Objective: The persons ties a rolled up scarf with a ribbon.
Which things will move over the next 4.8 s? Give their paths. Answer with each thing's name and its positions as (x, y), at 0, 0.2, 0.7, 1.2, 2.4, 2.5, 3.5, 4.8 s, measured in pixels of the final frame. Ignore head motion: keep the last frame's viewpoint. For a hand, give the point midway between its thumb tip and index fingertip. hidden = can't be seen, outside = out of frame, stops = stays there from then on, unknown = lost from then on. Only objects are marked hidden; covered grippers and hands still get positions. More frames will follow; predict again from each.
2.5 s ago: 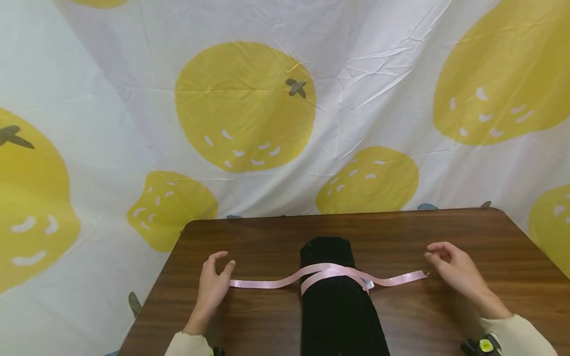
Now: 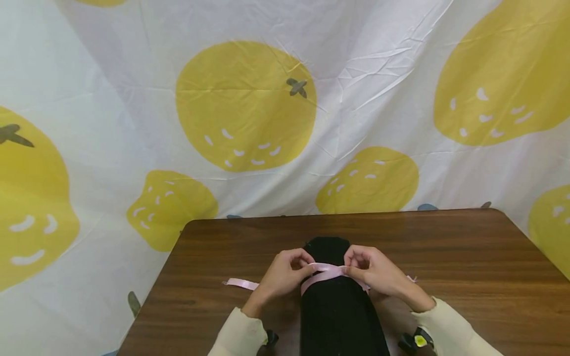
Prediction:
left hand: (318, 262) (317, 264) (314, 267) (307, 273) (301, 280) stops
right hand: (344, 264) (343, 266) (344, 269) (353, 272) (369, 280) (369, 281) (366, 284) (363, 274)

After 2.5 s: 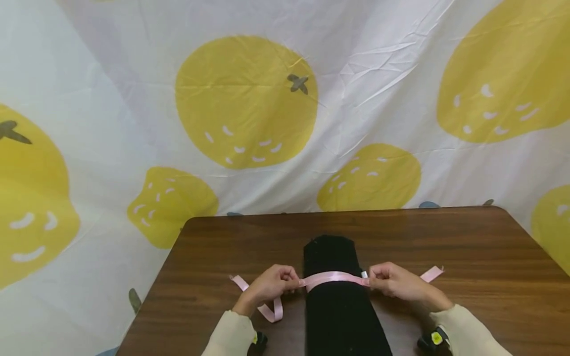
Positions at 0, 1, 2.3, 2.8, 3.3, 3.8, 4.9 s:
left hand: (302, 279) (304, 280) (305, 276) (303, 272) (302, 262) (304, 253) (310, 248)
right hand: (370, 279) (368, 282) (364, 272) (363, 269) (366, 261) (366, 251) (352, 244)

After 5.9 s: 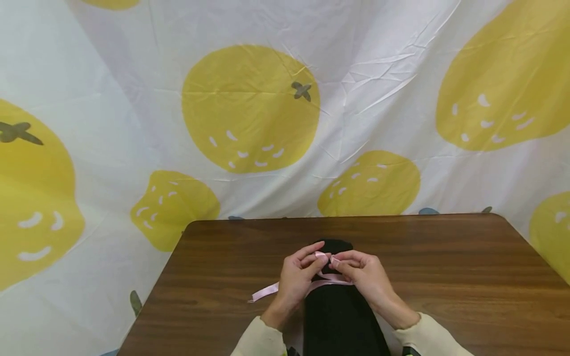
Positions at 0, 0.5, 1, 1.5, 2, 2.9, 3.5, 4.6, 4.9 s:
left hand: (326, 246) (330, 246) (329, 245) (326, 253) (326, 263) stops
right hand: (332, 256) (331, 257) (330, 259) (334, 259) (325, 264) (330, 265) (331, 263) (332, 269) (334, 271)

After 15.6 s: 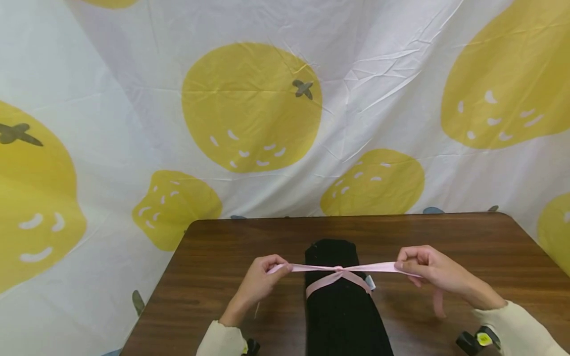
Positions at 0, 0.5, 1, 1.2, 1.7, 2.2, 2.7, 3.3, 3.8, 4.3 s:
left hand: (294, 263) (291, 266) (286, 269) (286, 272) (286, 279) (286, 282) (279, 278) (265, 284) (259, 280) (255, 275)
right hand: (396, 264) (398, 267) (403, 272) (403, 275) (402, 284) (402, 285) (409, 279) (429, 277) (437, 277) (442, 280)

